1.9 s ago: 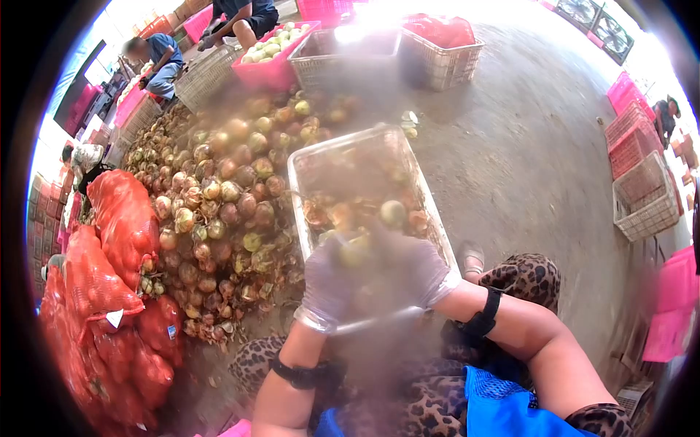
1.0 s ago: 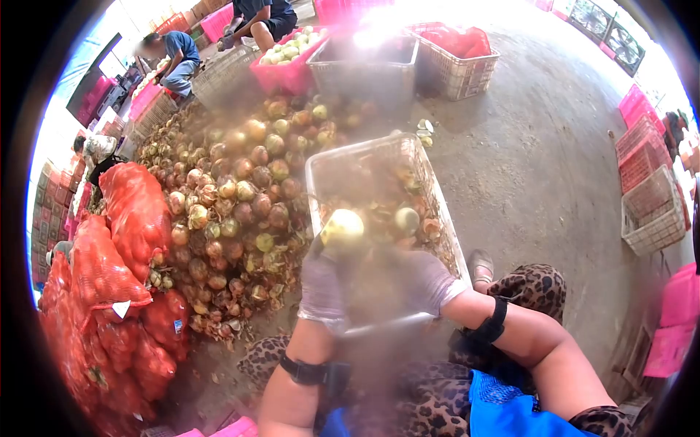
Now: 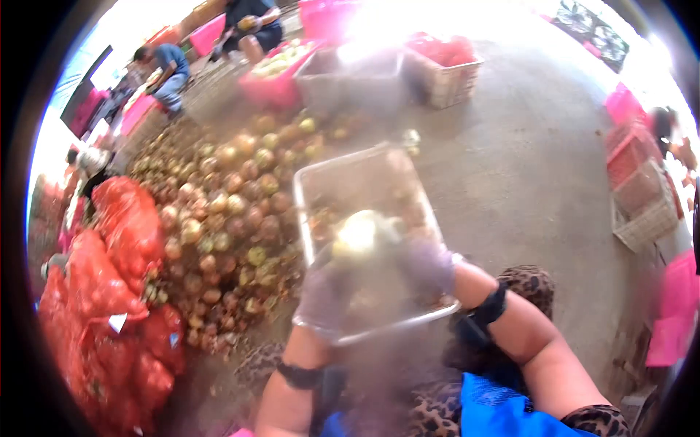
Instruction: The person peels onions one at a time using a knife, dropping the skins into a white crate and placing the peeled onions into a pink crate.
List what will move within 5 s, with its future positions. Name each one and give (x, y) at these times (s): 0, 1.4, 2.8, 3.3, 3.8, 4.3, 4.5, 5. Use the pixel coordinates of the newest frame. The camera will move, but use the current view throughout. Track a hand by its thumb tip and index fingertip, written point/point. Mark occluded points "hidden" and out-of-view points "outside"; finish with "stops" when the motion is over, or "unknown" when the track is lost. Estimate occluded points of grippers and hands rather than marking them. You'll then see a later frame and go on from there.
curved peeling knife: hidden (392, 238) hidden hidden (371, 239) (382, 231) (384, 221) (376, 239)
small pale onion: (359, 233) (375, 253) (306, 253) outside hidden hidden hidden hidden
large yellow onion: hidden hidden hidden hidden hidden (265, 220) (269, 224) (300, 248)
left hand: (338, 257)/(346, 242) (347, 263)/(353, 241) (306, 271)/(313, 245) outside (218, 314)/(223, 313) (276, 217)/(257, 223) (260, 221)/(266, 222) (284, 275)/(285, 215)
right hand: (383, 276)/(376, 268) (377, 269)/(376, 240) (396, 236)/(398, 249) (379, 300)/(371, 294) (379, 259)/(373, 252) (385, 253)/(382, 246) (383, 246)/(379, 239) (321, 263)/(313, 235)

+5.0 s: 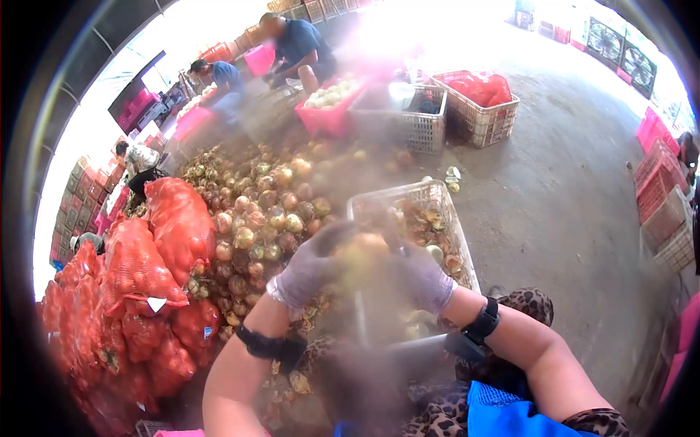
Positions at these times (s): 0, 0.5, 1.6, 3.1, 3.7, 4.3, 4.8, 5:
curved peeling knife: (418, 255) (408, 272) (397, 275) (442, 233) (379, 270) (383, 273) (396, 271) (395, 275)
large yellow onion: (364, 249) (363, 251) (361, 266) (380, 270) (387, 264) (389, 278) (368, 253) (368, 250)
left hand: (353, 263)/(353, 226) (373, 271)/(360, 228) (355, 281)/(366, 250) (371, 291)/(373, 251) (394, 277)/(387, 255) (378, 264)/(386, 258) (374, 266)/(365, 239) (378, 264)/(362, 232)
right hand: (376, 263)/(371, 243) (410, 279)/(409, 274) (418, 278)/(421, 278) (434, 252)/(442, 224) (402, 290)/(405, 254) (415, 283)/(415, 270) (407, 284)/(400, 274) (399, 282)/(394, 287)

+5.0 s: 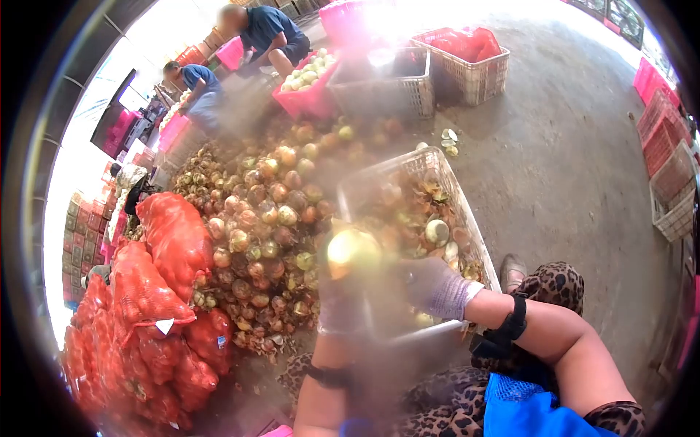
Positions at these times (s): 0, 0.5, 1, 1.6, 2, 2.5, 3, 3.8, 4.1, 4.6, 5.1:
curved peeling knife: (392, 273) (376, 271) (399, 236) (406, 237) (398, 249) (434, 232) (444, 216) (434, 214) (425, 225) (411, 241) (399, 255)
large yellow onion: (353, 252) (343, 250) (356, 247) (396, 259) (400, 267) (409, 255) (410, 238) (414, 240) (382, 267) outside hidden
left hand: (365, 270)/(345, 229) (330, 264)/(344, 236) (348, 265)/(351, 242) (409, 284)/(393, 245) (392, 276)/(390, 253) (371, 261)/(372, 249) (416, 273)/(384, 230) (379, 270)/(378, 246) (397, 287)/(379, 239) outside (265, 312)/(264, 307)
right hand: (397, 280)/(392, 287) (395, 288)/(398, 260) (394, 270)/(390, 259) (401, 275)/(394, 240) (405, 284)/(399, 251) (419, 256)/(417, 230) (423, 228)/(412, 224) (436, 224)/(407, 229) (408, 255)/(392, 264) (398, 273)/(396, 279) (392, 270)/(393, 269)

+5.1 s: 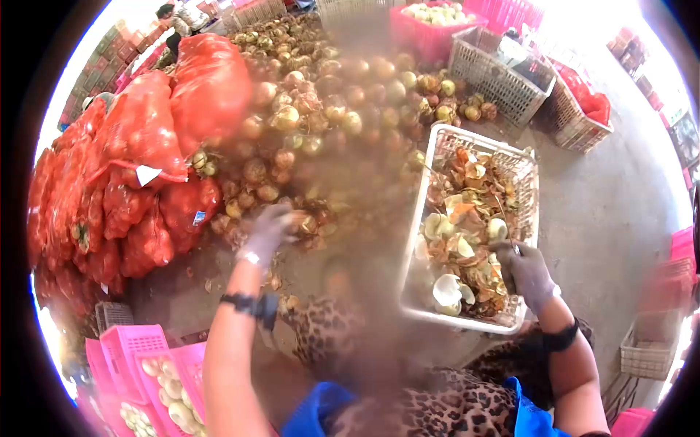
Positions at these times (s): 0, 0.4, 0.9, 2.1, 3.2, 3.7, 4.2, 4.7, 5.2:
curved peeling knife: (512, 243) (512, 233) (502, 235) (522, 274) (508, 267) (529, 255) (546, 244) (537, 236) (518, 255)
large yellow onion: hidden (340, 180) (418, 171) (512, 228) (510, 249) (505, 256) (516, 276) (518, 265) (519, 252)
left hand: (294, 215)/(293, 208) (355, 198)/(337, 188) (423, 194)/(418, 155) (517, 230)/(506, 192) (499, 218)/(517, 231) (503, 239)/(511, 226) (522, 246)/(525, 255) (514, 284)/(518, 234) (536, 269)/(515, 231)
right hand: (501, 254)/(492, 251) (501, 255)/(496, 246) (498, 241)/(486, 222) (517, 288)/(513, 282) (514, 280)/(510, 281) (501, 320)/(496, 280) (521, 278)/(527, 264) (531, 251)/(531, 242) (525, 282)/(538, 240)

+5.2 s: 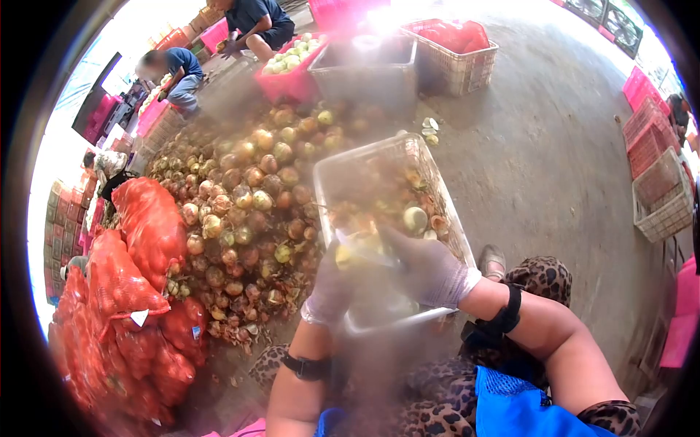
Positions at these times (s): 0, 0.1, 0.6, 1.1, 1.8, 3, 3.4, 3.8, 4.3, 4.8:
curved peeling knife: (366, 255) (364, 260) (367, 265) (369, 270) (353, 250) (397, 222) (400, 223) (406, 228) (412, 235) (406, 228)
large yellow onion: (360, 253) (363, 254) (360, 275) (327, 245) (320, 231) (378, 233) (386, 237) (400, 232) (396, 263) (378, 245)
left hand: (365, 265)/(364, 233) (373, 268)/(365, 233) (355, 285)/(364, 250) (338, 260)/(313, 219) (358, 248)/(337, 227) (404, 254)/(364, 216) (386, 262)/(369, 217) (395, 269)/(385, 221) (388, 281)/(388, 246) (386, 279)/(373, 240)
right hand: (393, 271)/(384, 229) (398, 272)/(386, 229) (417, 254)/(414, 224) (370, 270)/(361, 276) (374, 264)/(366, 228) (382, 234)/(389, 231) (387, 242)/(401, 236) (422, 212)/(412, 217) (402, 251)/(408, 249) (402, 222)/(389, 234)

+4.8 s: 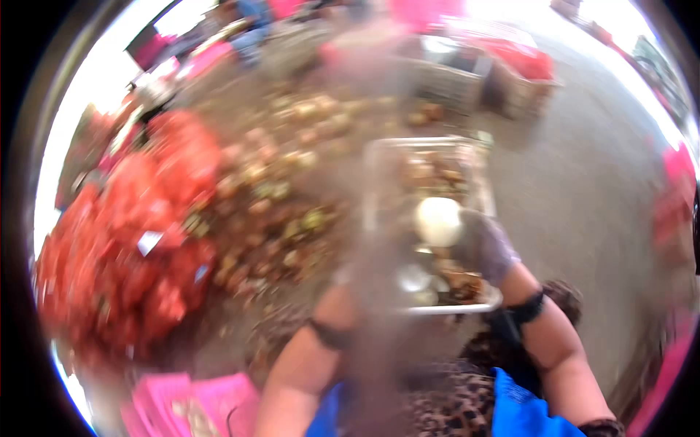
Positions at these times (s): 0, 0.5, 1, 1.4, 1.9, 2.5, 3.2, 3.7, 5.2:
curved peeling knife: (462, 215) (458, 207) (454, 199) (463, 199) (452, 227) (440, 229) (431, 246) (428, 246) (475, 210)
large yellow onion: (439, 221) (168, 393) hidden hidden hidden hidden hidden hidden hidden
reddish-brown onion: hidden hidden hidden (322, 184) (326, 195) (400, 221) (382, 216) (398, 225) (413, 232)
left hand: (443, 251)/(436, 215) (156, 397)/(160, 383) (228, 276)/(232, 277) (337, 191)/(332, 181) (318, 194)/(331, 187) (418, 244)/(389, 186) (344, 205)/(391, 197) (384, 217)/(411, 207) (404, 250)/(407, 215)
right hand: (464, 208)/(447, 216) (445, 228)/(442, 231) (445, 221)/(441, 220) (453, 220)/(451, 217) (437, 236)/(437, 231) (429, 242)/(424, 229) (426, 263)/(427, 271) (438, 259)/(438, 255) (474, 209)/(472, 211)

